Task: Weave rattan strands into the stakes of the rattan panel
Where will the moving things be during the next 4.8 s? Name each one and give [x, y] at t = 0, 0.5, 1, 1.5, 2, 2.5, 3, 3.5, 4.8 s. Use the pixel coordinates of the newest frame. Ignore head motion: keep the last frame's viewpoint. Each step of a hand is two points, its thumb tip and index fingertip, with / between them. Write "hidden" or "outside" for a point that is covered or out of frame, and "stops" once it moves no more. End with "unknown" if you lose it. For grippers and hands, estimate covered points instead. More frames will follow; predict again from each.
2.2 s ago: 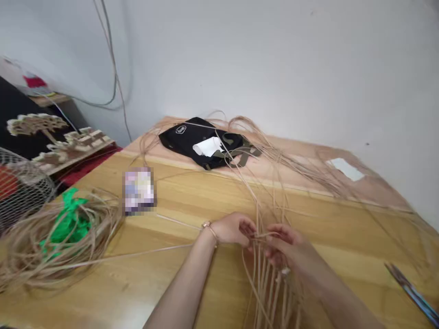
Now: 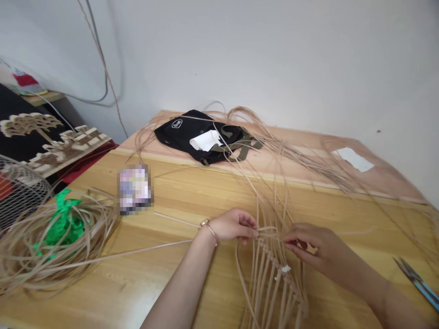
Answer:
long rattan weaving strand: [271, 229] [261, 220] [260, 215] [261, 218] [268, 220] [274, 233] [291, 267] [267, 246] [274, 252]
left hand: [263, 236]/[258, 233] [266, 242]/[261, 236] [266, 240]/[260, 234] [265, 238]/[259, 235] [270, 237]/[261, 235] [267, 225]/[258, 226] [265, 223]/[257, 227] [264, 225]/[261, 225] [266, 230]/[262, 227]
right hand: [288, 243]/[285, 251] [266, 222]/[266, 230] [267, 219]/[264, 224] [267, 219]/[263, 220] [278, 217]/[269, 217] [291, 256]/[273, 244] [317, 290]/[298, 286] [289, 273]/[275, 268] [282, 259]/[273, 239]

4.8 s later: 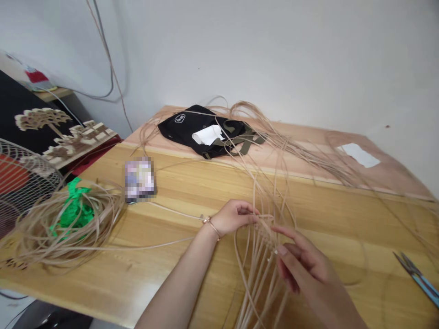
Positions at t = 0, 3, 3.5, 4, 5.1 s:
woven rattan panel: [265, 254] [269, 252] [269, 251] [277, 240] [286, 230]
long rattan weaving strand: [271, 239] [263, 274] [264, 273] [271, 257] [261, 230]
left hand: [264, 219]/[261, 217] [263, 218]/[260, 216] [261, 219]/[260, 216] [269, 210]/[260, 205] [269, 209]/[264, 204]

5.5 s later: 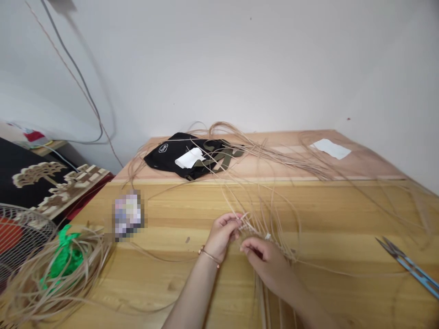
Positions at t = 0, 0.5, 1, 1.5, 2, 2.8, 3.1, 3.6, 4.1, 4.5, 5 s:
woven rattan panel: [261, 238] [262, 238] [263, 247] [262, 248] [260, 250] [263, 254] [263, 253] [263, 249] [263, 252] stops
long rattan weaving strand: [241, 243] [241, 243] [248, 231] [247, 222] [246, 223] [245, 239] [244, 228] [249, 255] [271, 245] [262, 273] [258, 243]
right hand: [247, 249]/[242, 256] [247, 251]/[244, 257] [253, 235]/[250, 241] [249, 216]/[244, 215] [248, 215]/[245, 213] [249, 237]/[243, 236] [240, 244]/[234, 244] [262, 281]/[248, 271] [287, 265]/[280, 255] [266, 288]/[258, 285] [264, 240]/[263, 223]

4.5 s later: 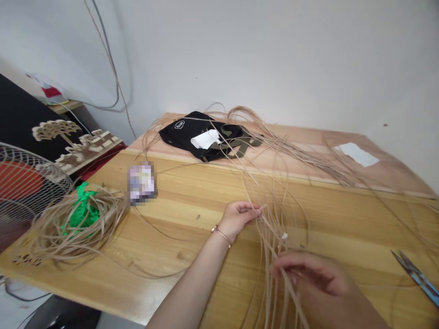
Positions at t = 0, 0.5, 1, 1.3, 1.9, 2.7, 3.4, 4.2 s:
woven rattan panel: [276, 240] [276, 243] [275, 244] [275, 245] [276, 246] [274, 245] [274, 246] [275, 250]
long rattan weaving strand: [277, 260] [274, 232] [272, 227] [270, 226] [270, 224] [268, 222] [265, 221] [264, 219]
right hand: [286, 274]/[275, 271] [286, 230]/[284, 214] [286, 207]/[283, 199] [274, 213]/[275, 207] [269, 215]/[268, 203] [268, 215]/[272, 210] [264, 215]/[263, 214] [264, 214]/[264, 207]

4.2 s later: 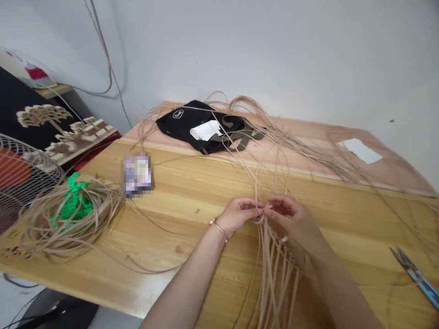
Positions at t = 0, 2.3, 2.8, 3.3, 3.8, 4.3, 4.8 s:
woven rattan panel: [276, 246] [275, 245] [274, 247] [277, 251] [275, 250] [273, 249] [268, 253]
long rattan weaving strand: [265, 215] [329, 86] [268, 204] [256, 187] [256, 186] [256, 191] [262, 221]
left hand: [267, 212]/[265, 208] [267, 212]/[265, 210] [268, 213]/[266, 211] [269, 218]/[266, 214] [268, 210]/[260, 218] [264, 205]/[258, 213] [261, 206]/[259, 212]
right hand: [266, 210]/[265, 202] [362, 53]/[361, 56] [267, 204]/[272, 217] [255, 195]/[251, 197] [256, 194]/[256, 198] [262, 195]/[264, 196] [268, 228]/[265, 232]

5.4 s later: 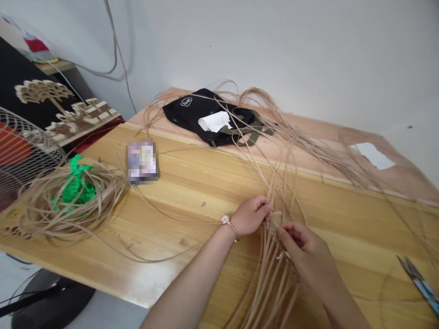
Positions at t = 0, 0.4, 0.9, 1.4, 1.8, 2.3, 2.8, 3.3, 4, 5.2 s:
woven rattan panel: [277, 259] [276, 258] [282, 259] [289, 263] [291, 265] [291, 268] [290, 269] [289, 267] [290, 267] [286, 268]
long rattan weaving strand: [275, 222] [275, 220] [284, 208] [293, 206] [297, 207] [298, 210] [293, 211] [298, 213] [288, 212] [308, 227]
left hand: [273, 206]/[269, 213] [274, 205]/[270, 214] [278, 206]/[278, 211] [284, 224]/[280, 217] [286, 226]/[279, 223] [283, 219]/[275, 226] [283, 222]/[275, 226] [283, 221]/[273, 227] stops
right hand: [279, 229]/[277, 232] [278, 231]/[276, 229] [284, 217]/[282, 206] [294, 209]/[289, 201] [300, 210]/[293, 198] [301, 206]/[296, 204] [294, 226]/[283, 212] [308, 216]/[301, 211] [289, 227]/[280, 226] [311, 221]/[316, 230]

